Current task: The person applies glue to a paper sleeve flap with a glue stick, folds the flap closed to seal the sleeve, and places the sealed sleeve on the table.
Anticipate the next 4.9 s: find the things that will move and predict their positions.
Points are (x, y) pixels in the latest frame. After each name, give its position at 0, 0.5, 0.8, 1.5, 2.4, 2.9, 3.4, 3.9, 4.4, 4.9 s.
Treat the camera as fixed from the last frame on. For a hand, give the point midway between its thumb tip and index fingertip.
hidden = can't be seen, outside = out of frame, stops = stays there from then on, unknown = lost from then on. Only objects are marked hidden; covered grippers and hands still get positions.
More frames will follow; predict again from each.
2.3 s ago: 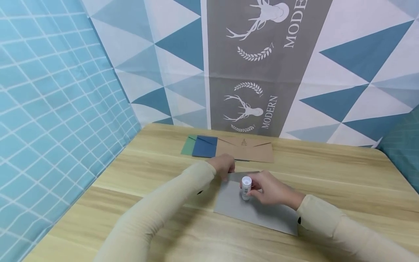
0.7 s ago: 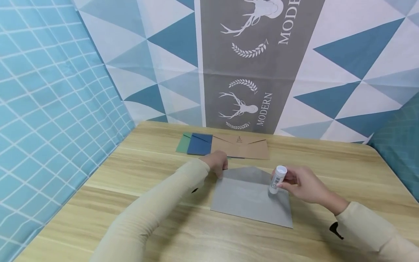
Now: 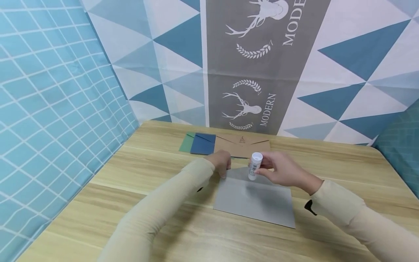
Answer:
white glue stick: (255, 166) (242, 174) (242, 181) (248, 181) (271, 184) (286, 172) (304, 161) (307, 161) (306, 163) (304, 165)
left hand: (221, 176) (221, 176) (221, 176) (220, 176) (222, 176) (222, 177) (222, 171) (250, 163) (252, 192) (251, 193)
right hand: (250, 170) (237, 178) (238, 186) (245, 186) (267, 187) (282, 173) (300, 161) (306, 162) (304, 164) (301, 165)

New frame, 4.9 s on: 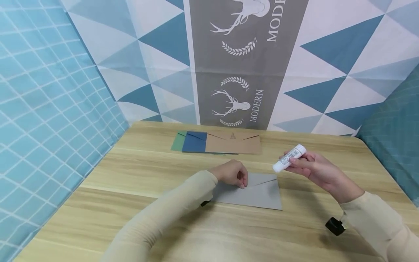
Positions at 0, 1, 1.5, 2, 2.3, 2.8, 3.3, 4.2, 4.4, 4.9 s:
gray paper envelope: (245, 191) (245, 191) (246, 193) (246, 192) (246, 192) (245, 189) (245, 189) (250, 185) (255, 169) (263, 140)
left hand: (241, 188) (230, 185) (248, 189) (247, 190) (243, 182) (211, 176) (211, 183) (223, 165) (228, 151) (239, 126)

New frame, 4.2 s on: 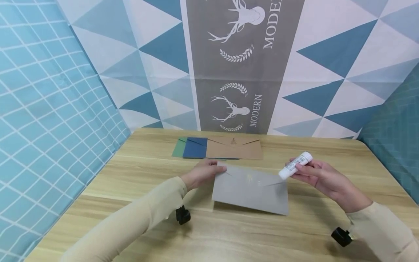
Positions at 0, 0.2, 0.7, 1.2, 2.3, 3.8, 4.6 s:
gray paper envelope: (250, 189) (255, 173) (262, 144) (261, 147) (262, 151) stops
white glue stick: (295, 166) (295, 166) (293, 166) (292, 167) (286, 163) (260, 170) (254, 175)
left hand: (223, 170) (228, 156) (238, 130) (235, 136) (250, 146) (245, 176) (242, 178)
right hand: (293, 165) (293, 166) (291, 166) (289, 167) (282, 163) (271, 169) (254, 178)

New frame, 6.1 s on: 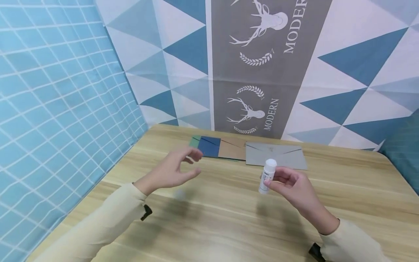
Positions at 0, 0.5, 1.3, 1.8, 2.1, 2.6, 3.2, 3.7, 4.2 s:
white glue stick: (268, 176) (266, 181) (263, 184) (258, 186) (256, 185) (256, 187) (255, 187) (252, 192) (219, 166)
clear glue stick cap: (179, 194) (180, 195) (203, 192) (231, 174) (241, 169) (247, 171) (249, 173) (249, 179) (218, 156)
left hand: (199, 166) (183, 196) (198, 192) (229, 175) (239, 170) (244, 173) (248, 175) (247, 180) (219, 157)
right hand: (264, 180) (262, 184) (260, 187) (254, 188) (252, 188) (251, 189) (250, 191) (246, 192) (265, 188)

